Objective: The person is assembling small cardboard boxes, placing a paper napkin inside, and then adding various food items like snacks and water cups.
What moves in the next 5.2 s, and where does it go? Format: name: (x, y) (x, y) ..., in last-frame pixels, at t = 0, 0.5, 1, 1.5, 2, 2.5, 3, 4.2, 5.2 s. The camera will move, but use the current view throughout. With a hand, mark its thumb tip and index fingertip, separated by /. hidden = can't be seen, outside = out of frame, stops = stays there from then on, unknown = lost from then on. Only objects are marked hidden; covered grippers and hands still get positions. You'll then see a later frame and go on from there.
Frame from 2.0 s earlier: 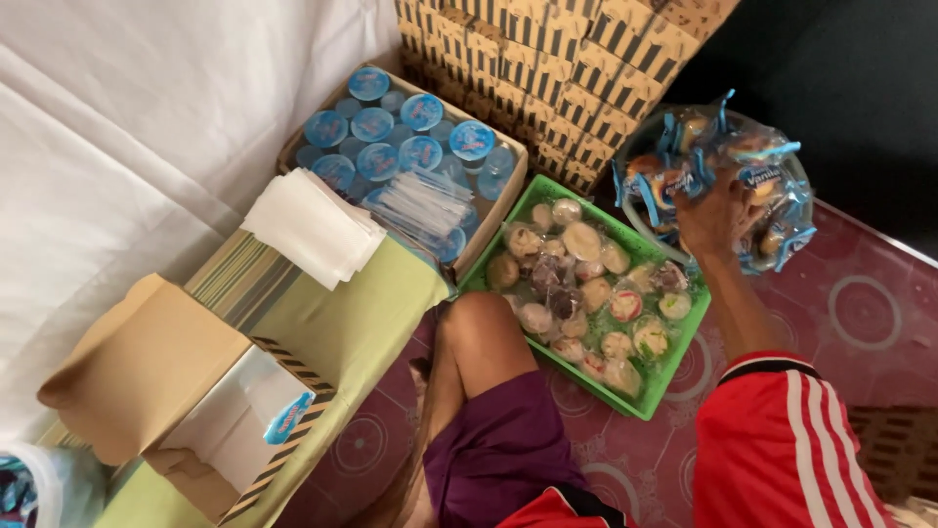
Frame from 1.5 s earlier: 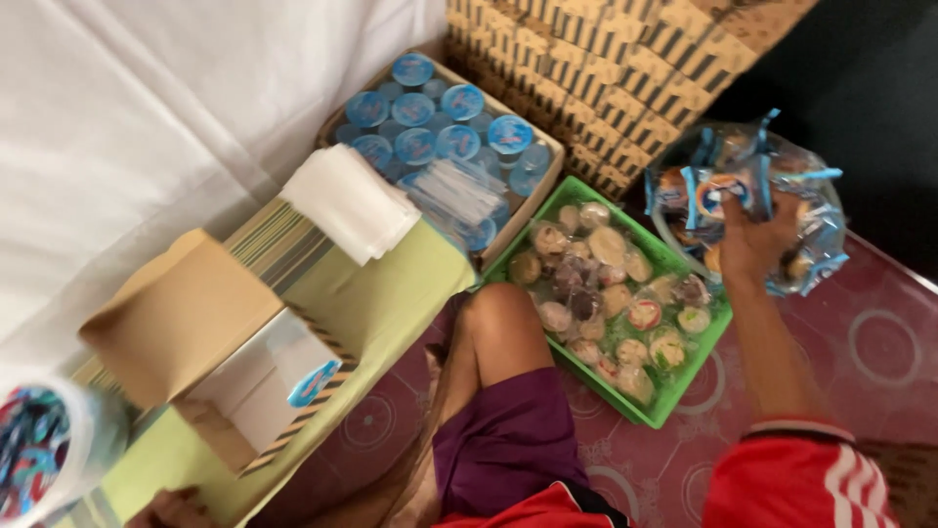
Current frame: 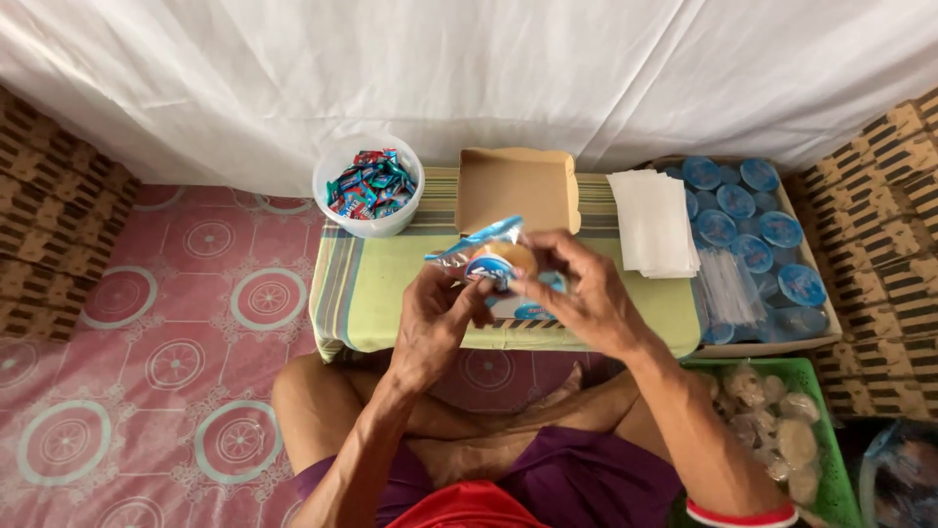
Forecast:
vanilla bun in blue-edged packet: (491, 261) (506, 250) (491, 259) (495, 257) (497, 265) stops
dark cake in clear wrapper: hidden hidden hidden hidden hidden hidden hidden (779, 459) (829, 417)
left hand: (487, 286)/(482, 280) (428, 274)/(425, 264) (470, 280)/(469, 272) (496, 273)/(496, 235) (495, 277)/(483, 244) (512, 297)/(504, 299) (530, 299)/(520, 284) (448, 280)/(450, 287) (432, 293)/(439, 295)
right hand: (519, 286)/(519, 248) (527, 254)/(520, 225) (509, 254)/(507, 251) (516, 252)/(496, 242) (509, 272)/(507, 253) (533, 287)/(522, 272) (537, 314)/(536, 294) (766, 456)/(802, 455) (897, 457)/(855, 397)

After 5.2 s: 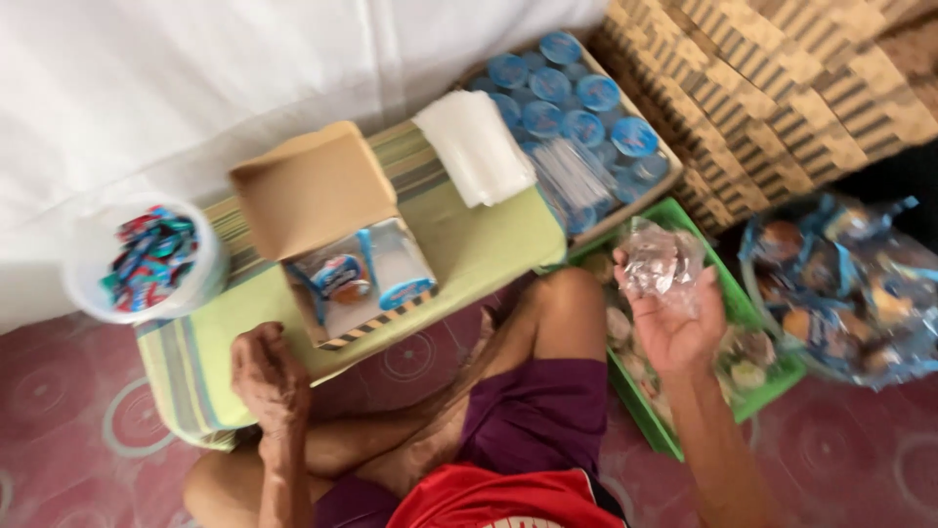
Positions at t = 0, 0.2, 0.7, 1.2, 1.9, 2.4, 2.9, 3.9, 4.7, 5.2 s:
dark cake in clear wrapper: (658, 264) (588, 250) (439, 262) (335, 295) (332, 312) (319, 329) (328, 320) (343, 314) (335, 316) (336, 322)
left hand: (271, 337)/(280, 334) (286, 336)/(283, 333) (273, 328)/(270, 336) (265, 331)/(264, 343) (260, 331)/(261, 344) (261, 354)/(259, 340) (320, 356)/(319, 327) (348, 344)/(343, 318) stops
right hand: (709, 275)/(668, 237) (598, 268)/(605, 227) (448, 296)/(434, 228) (345, 310)/(312, 278) (338, 318)/(317, 312) (346, 358)/(317, 326) (354, 348)/(328, 324) (374, 332)/(353, 311) (393, 327)/(390, 295) (421, 322)/(401, 238)

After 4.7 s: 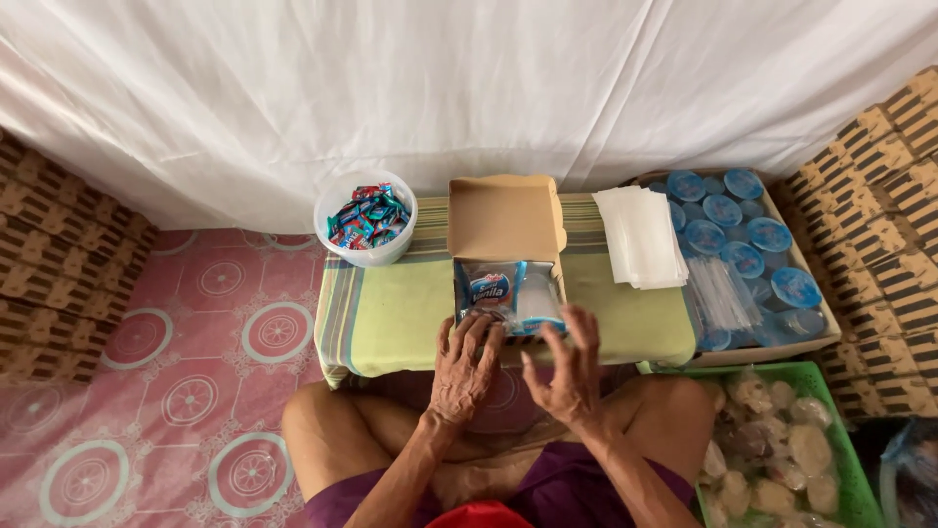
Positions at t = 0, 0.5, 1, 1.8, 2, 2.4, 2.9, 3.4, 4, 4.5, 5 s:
red and blue Relaxa candy: hidden hidden hidden hidden hidden (375, 203) (381, 200) (496, 282) (499, 282) (517, 296) (505, 301)
left hand: (489, 343)/(502, 322) (495, 347)/(505, 324) (492, 357)/(500, 323) (377, 227)/(377, 214) (379, 230)/(383, 217) (362, 211)/(371, 211) (365, 203)/(370, 206) (470, 291)/(478, 280) (476, 279)/(479, 273) (504, 298)/(505, 298) (497, 305)/(497, 301)
right hand: (525, 349)/(540, 321) (541, 359)/(559, 280) (542, 346)/(561, 280) (539, 352)/(556, 288) (541, 353)/(557, 291) stops

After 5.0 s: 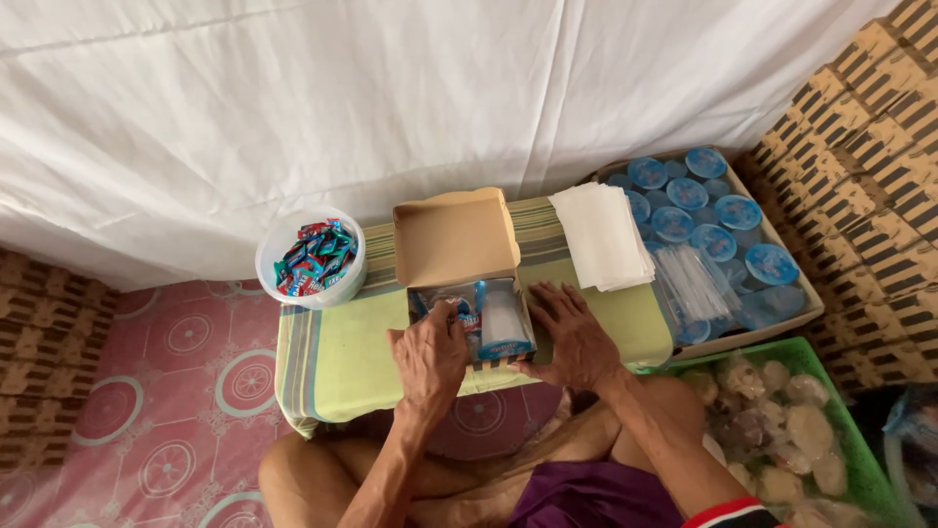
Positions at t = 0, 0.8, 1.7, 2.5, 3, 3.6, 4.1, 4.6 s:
left hand: (456, 324)/(455, 320) (483, 386)/(472, 356) (405, 265)/(388, 249) (414, 359)/(420, 326) (419, 373)/(424, 342) (432, 355)/(411, 316) (457, 314)/(436, 279) (455, 316)/(434, 278)
right hand: (511, 372)/(521, 304) (513, 367)/(523, 297) (509, 248)/(513, 217) (535, 334)/(505, 290) (540, 356)/(511, 314) (497, 315)/(507, 284) (466, 306)/(462, 268) (464, 305)/(458, 266)

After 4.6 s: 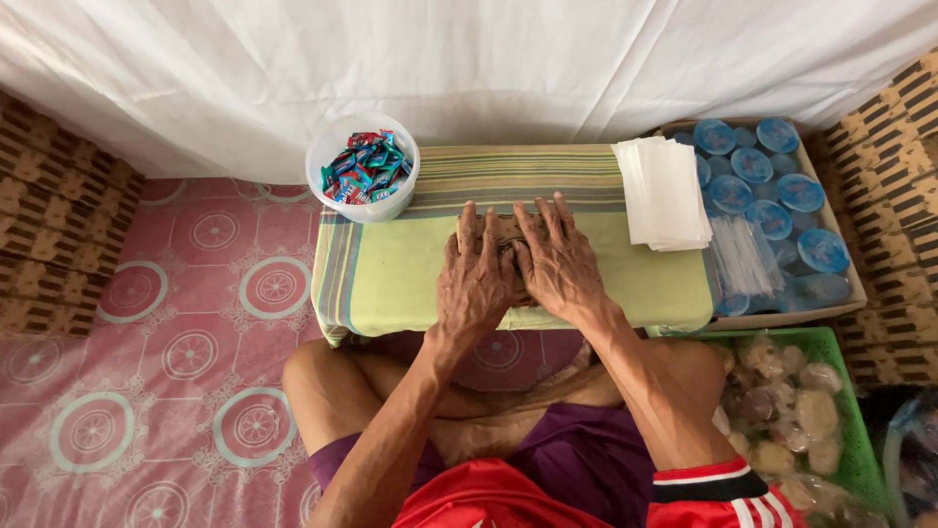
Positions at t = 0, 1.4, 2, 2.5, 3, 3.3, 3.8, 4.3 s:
patterned cardboard snack box: (510, 258) (474, 284) (420, 302) (298, 317) (205, 300) (189, 275) (177, 233) (165, 211)
left hand: (507, 254)/(491, 212) (425, 344)/(397, 316) (417, 348)/(416, 339) (299, 360)/(305, 354) (200, 336)/(219, 340) (190, 298)/(196, 309) (176, 245)/(181, 257) (213, 238)/(178, 219)
right hand: (518, 244)/(518, 203) (516, 304)/(535, 266) (452, 339)/(478, 294) unknown

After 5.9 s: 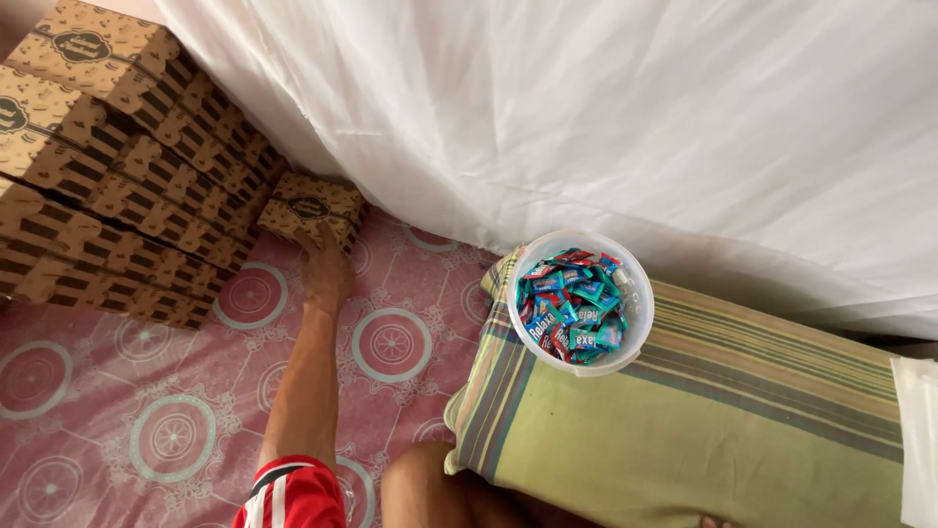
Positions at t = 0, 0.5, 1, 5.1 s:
left hand: (340, 253)/(320, 221) (340, 260)/(320, 222) (332, 271)/(310, 234) outside

